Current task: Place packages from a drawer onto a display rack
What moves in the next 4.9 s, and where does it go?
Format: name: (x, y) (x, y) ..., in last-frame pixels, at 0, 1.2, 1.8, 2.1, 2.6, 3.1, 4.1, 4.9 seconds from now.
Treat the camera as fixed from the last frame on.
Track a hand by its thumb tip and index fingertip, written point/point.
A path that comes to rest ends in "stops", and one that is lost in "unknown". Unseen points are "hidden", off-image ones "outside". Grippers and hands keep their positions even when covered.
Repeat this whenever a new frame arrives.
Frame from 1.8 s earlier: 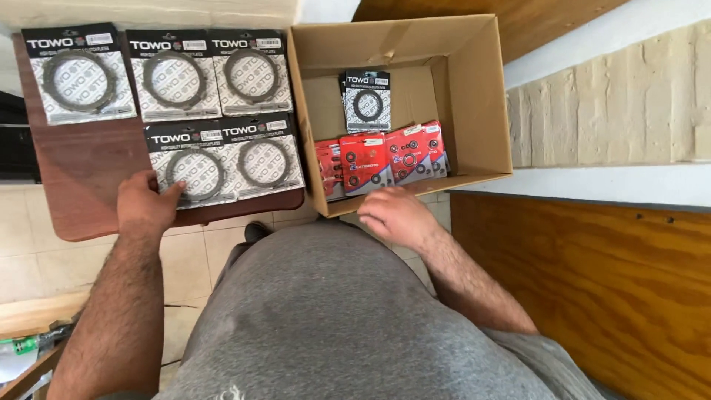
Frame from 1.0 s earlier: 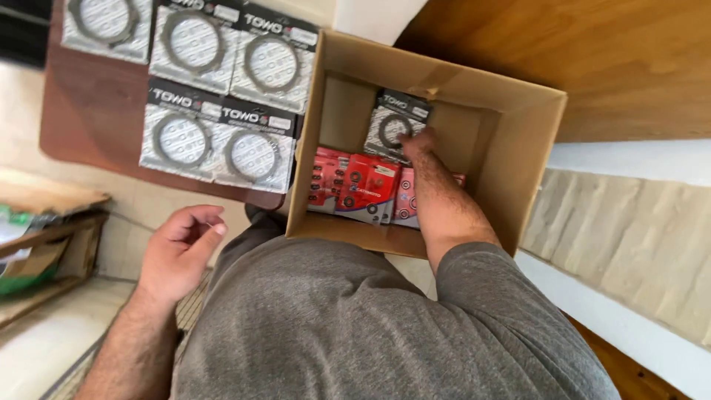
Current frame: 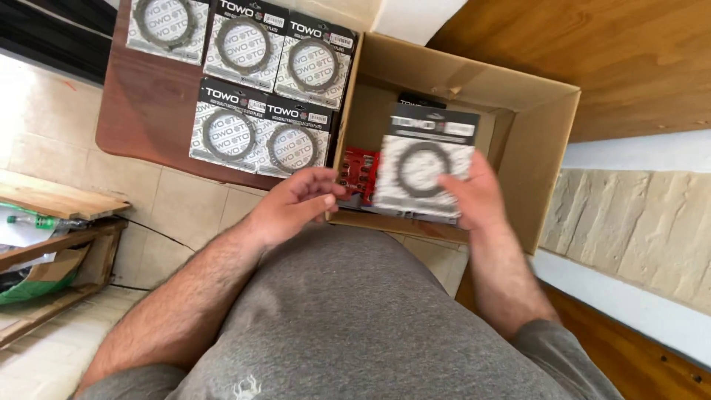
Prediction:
TOWO clutch plate package: (424, 163) (288, 138) stops
TOWO clutch plate package: (420, 101) (415, 126) (434, 142) (408, 159) (177, 132) (163, 108) (155, 106) (155, 106)
left hand: (330, 201)/(334, 176) (272, 168)/(257, 155) (340, 189)/(339, 171) (341, 190)/(338, 163) (155, 149)/(151, 129) (144, 114)/(141, 107) (293, 204)/(290, 186) (289, 236)/(286, 219)
right hand: (429, 179)/(444, 149) (422, 138)/(427, 137) (453, 150)/(454, 141) (435, 177)/(435, 159) (310, 211)/(307, 184) (320, 224)/(322, 206) (410, 151)/(411, 142) (433, 145)/(432, 138)

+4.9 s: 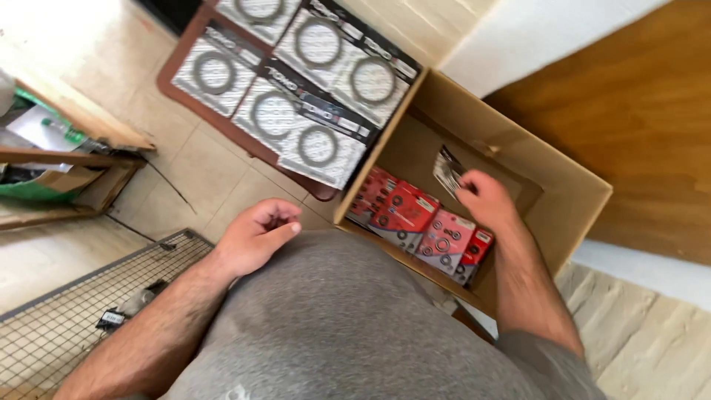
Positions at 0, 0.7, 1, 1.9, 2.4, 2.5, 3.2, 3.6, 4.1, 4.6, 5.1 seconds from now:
TOWO clutch plate package: (322, 141) (322, 141) (322, 141) (326, 148) (307, 152) (291, 158) (112, 364) outside (136, 382) (14, 371) outside
TOWO clutch plate package: (449, 172) (231, 105) (214, 69) (211, 78) stops
left hand: (295, 227)/(298, 211) (169, 156)/(167, 129) (103, 145)/(112, 132) (160, 162)/(166, 152) (189, 219)/(191, 207) (177, 231)/(176, 218) (149, 359)/(134, 344) outside/(165, 385) (173, 356)/(177, 342) (92, 355)/(77, 352) outside
right hand: (458, 193)/(459, 185) (224, 145)/(235, 137) (205, 104)/(216, 96) (338, 130)/(345, 115) (323, 131)/(323, 120) (308, 131)/(304, 121) (128, 313)/(127, 313) (135, 383)/(134, 387) (153, 333)/(165, 322) (55, 306)/(28, 296) outside

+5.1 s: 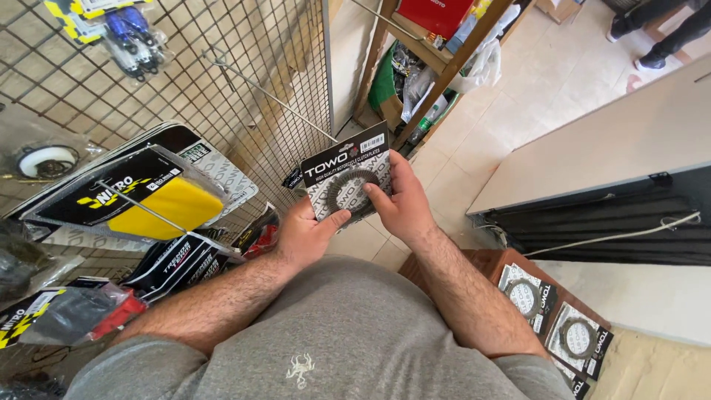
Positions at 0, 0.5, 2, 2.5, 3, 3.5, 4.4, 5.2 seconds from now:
TOWO clutch plate package: (349, 178) (334, 169) hidden hidden hidden (229, 88) stops
TOWO clutch plate package: (527, 299) (527, 299) (527, 299) (527, 299) (529, 297) (482, 250) (345, 182) (280, 129)
left hand: (345, 211)/(345, 199) (334, 208)/(331, 198) (327, 164)/(346, 174) (418, 240)/(422, 241) (403, 245)/(409, 246) (401, 244)/(408, 225) (340, 217)/(341, 217) (288, 168)/(296, 168)
right hand: (368, 186)/(380, 149) (352, 173)/(361, 137) (466, 333)/(469, 322) (523, 370)/(524, 368) (500, 292)/(504, 297) (457, 280)/(463, 273) (363, 212)/(383, 167) (354, 204)/(370, 157)

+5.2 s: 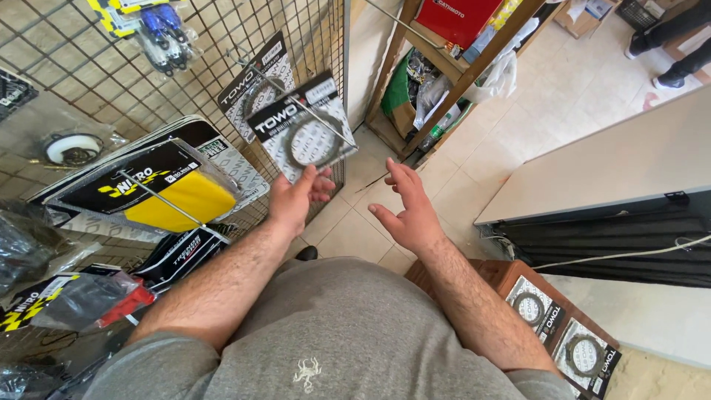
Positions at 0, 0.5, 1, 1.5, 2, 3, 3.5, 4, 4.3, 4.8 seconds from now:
TOWO clutch plate package: (304, 129) (269, 95) hidden hidden hidden (256, 88) stops
TOWO clutch plate package: (511, 356) (511, 356) (511, 356) (511, 356) (510, 351) (397, 213) (358, 183) (361, 182) (362, 181) (317, 141)
left hand: (309, 167)/(316, 167) (272, 126)/(283, 130) (378, 186)/(388, 198) (409, 235)/(415, 237) (399, 238)/(407, 241) (376, 241)/(381, 231) (344, 216)/(349, 202) (351, 214)/(352, 211) (352, 210)/(351, 208) (327, 179)/(336, 183)
right hand: (371, 206)/(390, 161) (413, 271)/(418, 251) (497, 351)/(499, 347) (502, 336)/(502, 345) (490, 345)/(490, 354) (417, 257)/(439, 231) (379, 214)/(397, 176) (380, 213)/(397, 172) (383, 211)/(399, 170) (365, 196)/(382, 150)

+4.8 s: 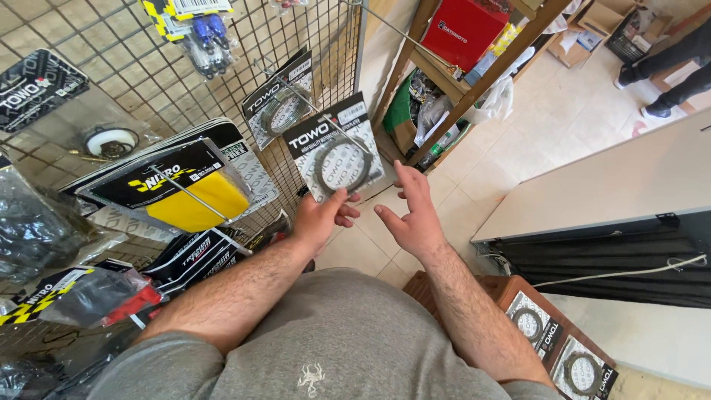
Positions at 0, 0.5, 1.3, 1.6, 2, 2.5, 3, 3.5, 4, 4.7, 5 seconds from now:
TOWO clutch plate package: (336, 153) (288, 108) hidden hidden hidden (275, 102) (275, 102) (275, 102) (275, 102) hidden hidden
TOWO clutch plate package: (517, 368) (517, 368) (517, 368) (517, 370) (528, 364) (463, 262) (394, 209) (366, 184) (341, 158) (291, 107) hidden
left hand: (343, 190)/(350, 194) (292, 139)/(299, 141) (397, 203)/(406, 213) (427, 238)/(433, 242) (432, 252)/(438, 255) (426, 274)/(434, 266) (388, 238)/(394, 229) (364, 220)/(368, 206) (345, 192)/(350, 197) (293, 140)/(307, 148) (383, 197)/(391, 207)
right hand: (378, 208)/(396, 164) (412, 277)/(413, 258) (488, 378)/(492, 380) (483, 364)/(489, 369) (497, 364)/(499, 368) (450, 298)/(448, 300) (405, 234)/(428, 198) (385, 206)/(399, 172) (371, 200)/(390, 158) (446, 306)/(448, 293) (478, 368)/(482, 365)

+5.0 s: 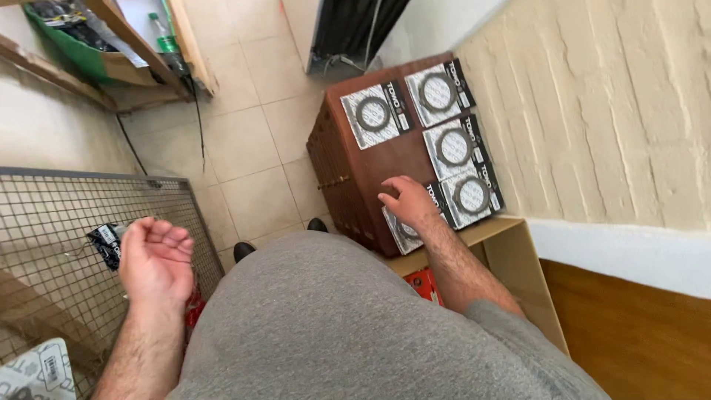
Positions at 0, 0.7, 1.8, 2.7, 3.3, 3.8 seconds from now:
TOWO clutch plate package: (411, 223) (421, 206) outside outside outside hidden
TOWO clutch plate package: hidden hidden hidden hidden (394, 230) (413, 216)
left hand: (130, 225)/(148, 223) (211, 207)/(217, 203) (106, 301)/(105, 297) (30, 314)/(63, 300) outside/(1, 295) (153, 221)/(162, 216)
right hand: (381, 195)/(383, 186) (392, 226)/(403, 227) (154, 245)/(101, 197) (121, 266)/(48, 230) (348, 192)/(347, 181) (397, 233)/(407, 231)

